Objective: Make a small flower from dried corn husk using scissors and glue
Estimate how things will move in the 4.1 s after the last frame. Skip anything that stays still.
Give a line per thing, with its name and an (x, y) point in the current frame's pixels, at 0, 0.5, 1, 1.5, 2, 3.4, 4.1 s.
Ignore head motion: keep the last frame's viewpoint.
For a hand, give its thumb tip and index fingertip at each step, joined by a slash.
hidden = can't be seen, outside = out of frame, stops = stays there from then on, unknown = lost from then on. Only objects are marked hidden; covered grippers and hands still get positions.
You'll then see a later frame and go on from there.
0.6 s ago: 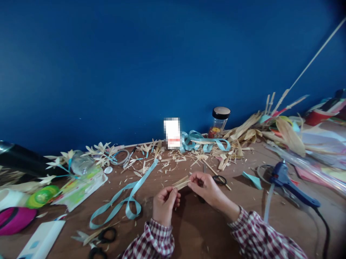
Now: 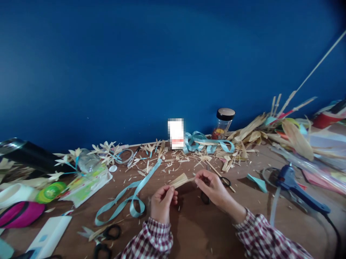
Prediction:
square piece of dried corn husk: (179, 181) (180, 182) (196, 213) (185, 213) (183, 197) (178, 193) (176, 191)
left hand: (174, 186)/(174, 187) (177, 193)/(177, 192) (190, 212)/(191, 213) (187, 208)/(178, 198) (176, 195)/(175, 194) (179, 196)/(174, 183) (180, 194)/(173, 181)
right hand: (196, 179)/(196, 182) (198, 176)/(194, 177) (191, 204)/(187, 199) (191, 200)/(185, 197) (189, 193)/(192, 192) (185, 202)/(185, 199) (227, 187)/(219, 186)

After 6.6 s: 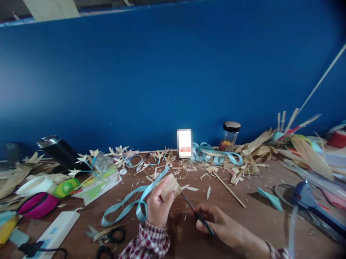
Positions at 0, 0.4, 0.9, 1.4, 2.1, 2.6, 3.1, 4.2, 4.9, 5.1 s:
right hand: (196, 224)/(192, 219) (195, 224)/(191, 216) (194, 223)/(190, 217) (193, 221)/(191, 217) (192, 220)/(190, 216) stops

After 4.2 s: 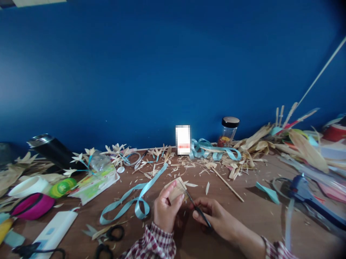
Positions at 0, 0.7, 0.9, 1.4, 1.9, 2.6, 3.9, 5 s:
square piece of dried corn husk: (177, 190) (177, 190) (177, 190) (177, 190) (179, 192) (180, 192) (169, 187) (173, 193)
black-handled scissors: (195, 206) (194, 205) (194, 206) (195, 205) (196, 205) (196, 204) (220, 177) (226, 179)
left hand: (181, 194)/(176, 181) (182, 195)/(177, 181) (181, 194)/(177, 181) (182, 194)/(177, 181) (184, 197)/(180, 182) (185, 198)/(180, 183) (170, 187)/(162, 174) (170, 188)/(166, 178)
right hand: (193, 214)/(190, 212) (192, 214)/(191, 212) (192, 214)/(191, 212) (191, 213)/(191, 212) (192, 211)/(191, 211) (192, 211)/(190, 212) (229, 182)/(228, 170) (192, 179)/(192, 182)

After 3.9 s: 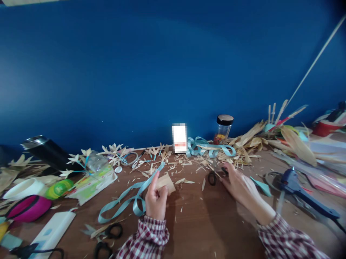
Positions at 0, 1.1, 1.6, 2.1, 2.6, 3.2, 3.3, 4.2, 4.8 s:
square piece of dried corn husk: (166, 184) (170, 190) (173, 191) (185, 201) (188, 205) (174, 182) (170, 182) (173, 207) (181, 207)
small corn husk petal: (204, 184) (204, 184) (204, 184) (204, 184) (204, 184) (204, 184) (204, 184) (188, 188) (186, 187)
left hand: (167, 185)/(159, 172) (167, 185)/(164, 176) (171, 186)/(172, 184) (179, 191)/(182, 188) (183, 195)/(183, 190) (171, 186)/(169, 185) (170, 185)/(166, 184) (167, 191)/(175, 195) (180, 189)/(179, 180)
right hand: (224, 178)/(223, 167) (189, 176)/(188, 179) (177, 184)/(175, 181) (184, 187)/(185, 191) (187, 189)/(185, 191) (207, 174)/(204, 177) (208, 177)/(206, 182) (193, 188)/(189, 189) (192, 190)/(188, 188)

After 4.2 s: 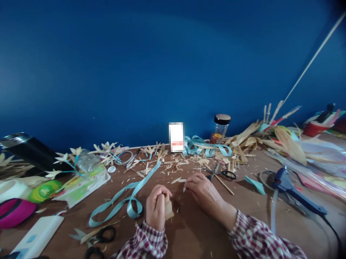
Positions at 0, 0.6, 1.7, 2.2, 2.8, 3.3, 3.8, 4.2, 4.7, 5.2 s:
square piece of dried corn husk: (169, 209) (177, 208) (180, 209) (180, 212) (179, 214) (180, 213) (180, 215) (179, 213) (191, 214) (174, 192)
black-handled scissors: (219, 173) (219, 173) (219, 173) (219, 173) (212, 172) (183, 172) (178, 175) stops
small corn husk petal: (185, 188) (182, 187) (184, 180) (185, 180) (184, 180) (184, 181) (181, 183) stops
left hand: (163, 192)/(171, 196) (176, 189)/(175, 180) (180, 192)/(182, 182) (180, 193)/(183, 183) (180, 195)/(183, 183) (180, 195)/(182, 184) (181, 194)/(184, 183) (179, 193)/(180, 180) (185, 196)/(186, 186) (176, 192)/(171, 194)
right hand: (190, 188)/(185, 189) (188, 190)/(185, 188) (189, 189)/(185, 186) (195, 183)/(190, 181) (230, 174)/(224, 172) (197, 182)/(195, 185) (192, 187)/(189, 188) (192, 190)/(191, 189) (188, 195)/(187, 197) (194, 194)/(190, 186)

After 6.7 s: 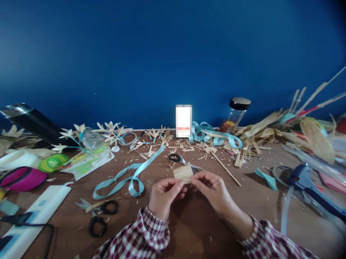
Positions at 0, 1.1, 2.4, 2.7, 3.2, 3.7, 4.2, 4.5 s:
left hand: (184, 183)/(182, 182) (183, 182)/(176, 179) (187, 187)/(183, 177) (188, 190)/(184, 174) (186, 186)/(183, 175) (188, 188)/(184, 174) (185, 186)/(183, 175) (186, 187)/(186, 179)
right hand: (192, 180)/(192, 183) (193, 179)/(200, 179) (191, 183)/(197, 178) (193, 181)/(200, 177) (191, 182)/(198, 178) stops

